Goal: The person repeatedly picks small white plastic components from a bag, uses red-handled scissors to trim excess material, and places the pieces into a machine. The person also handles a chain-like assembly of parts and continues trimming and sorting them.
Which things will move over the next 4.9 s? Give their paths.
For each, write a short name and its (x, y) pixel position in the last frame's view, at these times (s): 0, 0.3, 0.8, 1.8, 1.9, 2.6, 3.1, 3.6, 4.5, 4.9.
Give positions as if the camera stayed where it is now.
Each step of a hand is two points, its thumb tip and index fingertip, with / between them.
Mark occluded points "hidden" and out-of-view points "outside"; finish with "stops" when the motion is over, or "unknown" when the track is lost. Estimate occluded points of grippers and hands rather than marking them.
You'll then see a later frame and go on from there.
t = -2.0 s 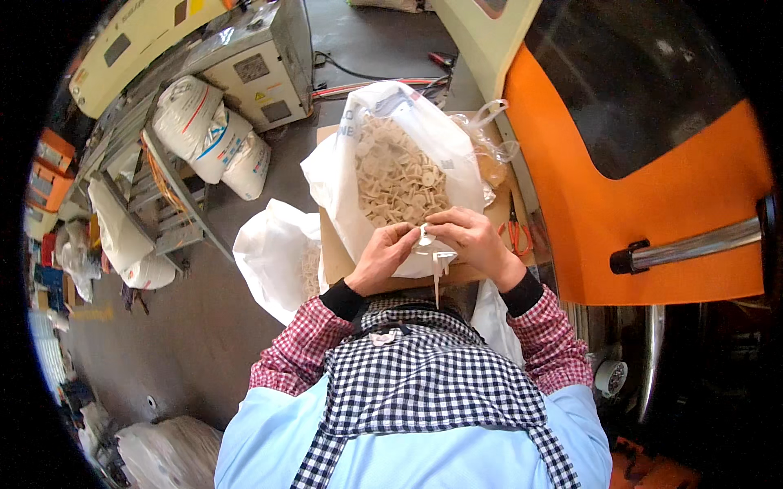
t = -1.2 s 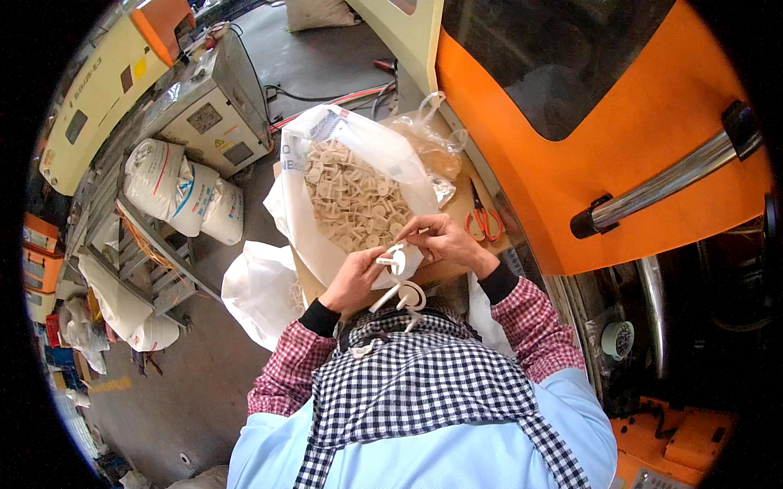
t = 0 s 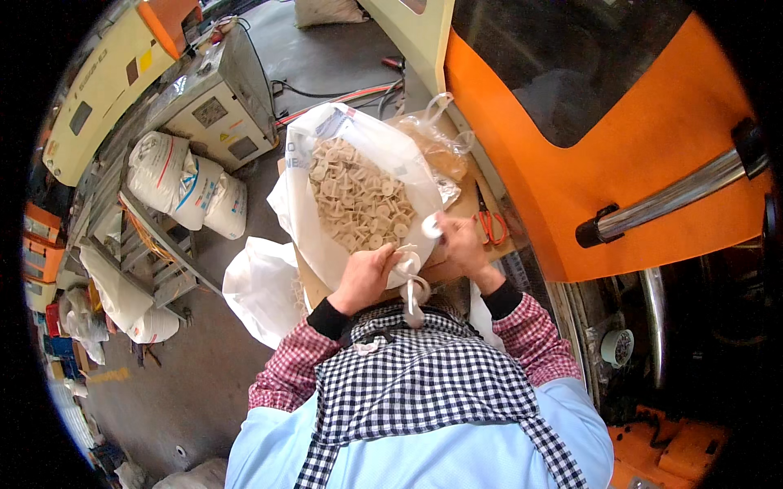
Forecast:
white plastic runner with molded discs: (412, 279) (408, 266) (405, 267) (419, 277) (418, 269) (424, 248) (447, 286) (449, 283) (429, 266) (396, 241)
small white plastic disc: (432, 226) (469, 212) (452, 212) stops
left hand: (397, 256)/(391, 258) (384, 241)/(381, 253) (391, 252)/(383, 263) (396, 249)/(405, 261) (397, 250)/(402, 253) (416, 260)/(417, 258) (432, 260)/(446, 278) (423, 254)/(433, 266) (388, 251)/(407, 256) (346, 273)/(360, 279)
right hand: (439, 213)/(434, 233) (468, 207)/(472, 214) (416, 262)/(406, 238) (417, 251)/(405, 248) (420, 251)/(412, 245) (442, 243)/(435, 239) (472, 255)/(466, 251) (475, 251)/(468, 251) (451, 262)/(432, 266) (410, 231)/(395, 239)

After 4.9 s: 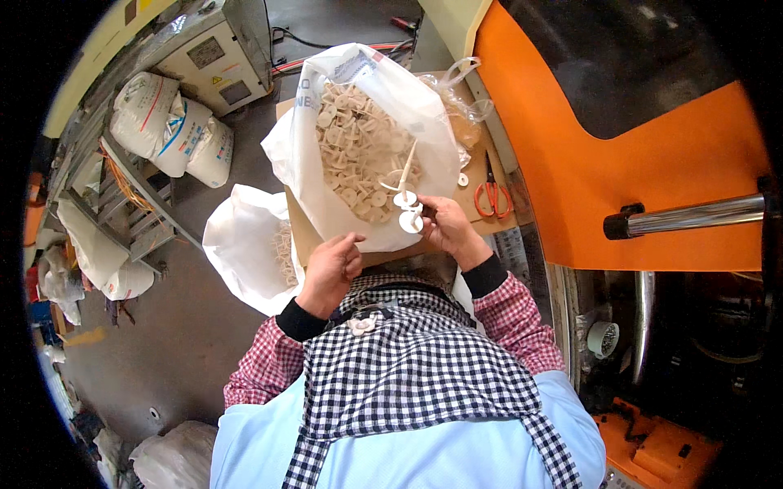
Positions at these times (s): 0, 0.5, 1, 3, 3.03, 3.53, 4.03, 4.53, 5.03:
white plastic runner with molded discs: (405, 202) (400, 218) (404, 224) hidden hidden hidden hidden hidden hidden
left hand: (350, 231)/(364, 238) (392, 222)/(405, 232) (404, 229)/(408, 232) (596, 284)/(593, 296) (596, 284)/(592, 296) (599, 283)/(595, 295) (610, 282)/(605, 288) (638, 278)/(629, 292) (624, 276)/(618, 289)
right hand: (421, 193)/(404, 200) (410, 232)/(397, 220) (417, 219)/(408, 229) (698, 230)/(698, 231) (698, 228)/(698, 229) (699, 221)/(701, 221) (687, 227)/(699, 229) (634, 295)/(635, 288) (705, 240)/(704, 240)

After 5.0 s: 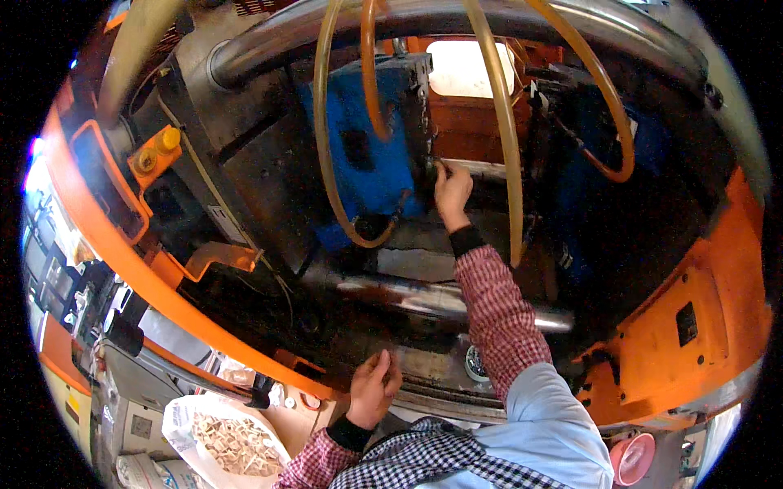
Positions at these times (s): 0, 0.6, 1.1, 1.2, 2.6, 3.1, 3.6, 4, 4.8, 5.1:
left hand: (382, 352)/(395, 361) (382, 363)/(391, 368) (376, 338)/(390, 347) (383, 332)/(400, 342) (387, 374)/(395, 364) (383, 363)/(393, 352) (383, 353)/(397, 341) (373, 364)/(387, 357) (366, 372)/(379, 367) (358, 372)/(376, 368)
right hand: (438, 169)/(442, 167) (425, 151)/(426, 145) (393, 277)/(394, 271) (396, 336)/(396, 326) (428, 128)/(429, 117) (390, 266)/(390, 261) (404, 364)/(403, 358) (438, 163)/(444, 165) (426, 102)/(432, 105) (423, 99)/(431, 103)

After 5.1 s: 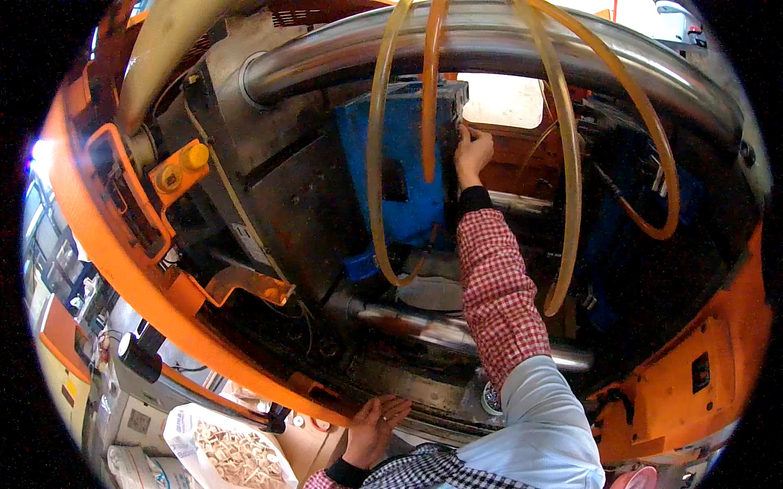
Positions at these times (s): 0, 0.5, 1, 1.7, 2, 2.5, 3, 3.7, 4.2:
white plastic runner with molded discs: hidden hidden hidden hidden hidden (269, 459) (269, 459) (272, 458) (244, 467)
orange sliding machine door: (153, 306) (153, 306) (153, 306) (215, 192) (347, 250) (453, 314) (370, 266) stops
left hand: (376, 400)/(394, 397) (377, 402)/(394, 400) (265, 433)/(229, 423) (335, 446)/(341, 434) outside outside/(631, 483) outside outside (237, 482)/(233, 476)
right hand: (462, 127)/(469, 132) (462, 127)/(468, 128) (463, 149)/(460, 128) (415, 463)/(420, 454) (416, 474)/(422, 464) (485, 481)/(492, 472) (410, 467)/(413, 457) (272, 462)/(278, 457) (256, 466)/(259, 467)

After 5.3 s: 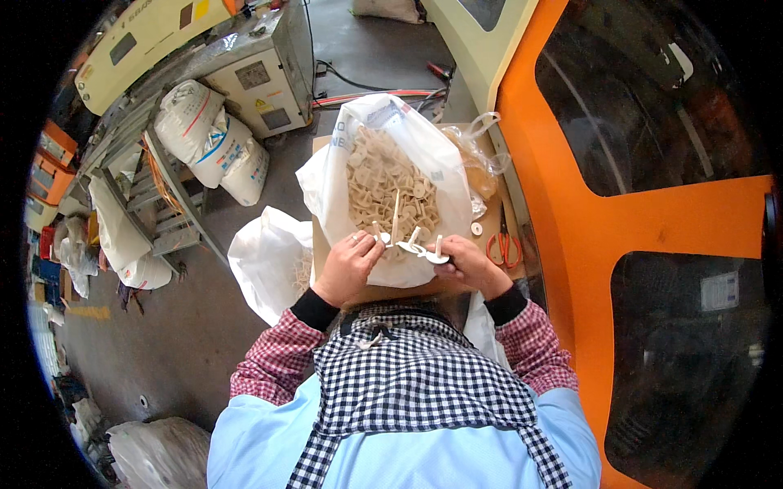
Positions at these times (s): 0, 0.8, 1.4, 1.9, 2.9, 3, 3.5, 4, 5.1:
white plastic runner with molded discs: (405, 246) (405, 250) (392, 241) (387, 231) (404, 239) (398, 231) (387, 241) (383, 288) hidden
small white plastic disc: hidden hidden hidden hidden hidden hidden (413, 268) (397, 245) (424, 233)
left hand: (374, 255)/(381, 245) (388, 265)/(386, 262) (373, 251)/(373, 247) (378, 238)/(384, 243) (385, 249)/(384, 235) (382, 243)/(380, 228) (387, 250)/(390, 265) (355, 282)/(359, 276) (381, 268)/(382, 257)
right hand: (434, 242)/(433, 250) (428, 238)/(422, 216) (434, 219)/(433, 228) (404, 257)/(390, 246) (410, 239)/(404, 224) (409, 243)/(403, 231) (407, 260)/(399, 260) (405, 231)/(400, 256) (482, 237)/(481, 234)

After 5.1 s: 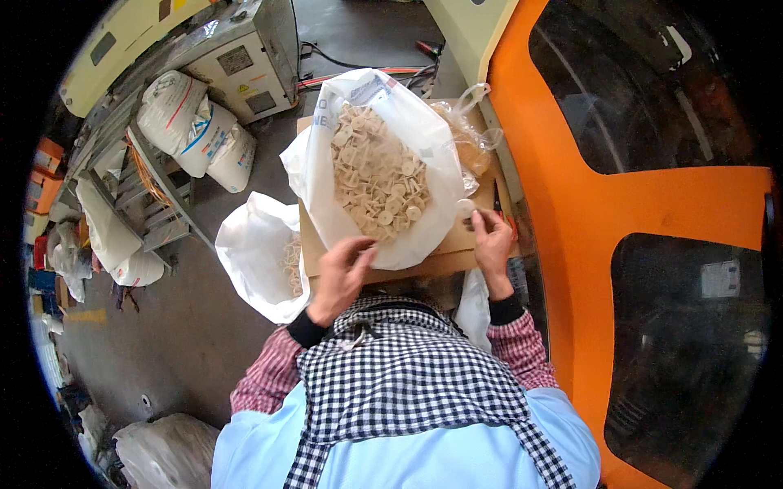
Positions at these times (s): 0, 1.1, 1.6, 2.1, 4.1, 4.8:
small white plastic disc: (465, 209) (383, 271) (388, 286) (356, 280) hidden hidden
orange sliding machine door: (646, 203) (646, 203) (646, 203) (646, 203) (710, 310) (716, 201)
left hand: (369, 251)/(369, 240) (396, 263)/(404, 265) (400, 260)/(417, 259) (359, 274)/(360, 275) (514, 343)/(507, 346) (516, 359)/(520, 359)
right hand: (475, 215)/(473, 212) (411, 264)/(407, 251) (408, 280)/(402, 274) (395, 274)/(383, 265) outside (607, 374)/(627, 372)

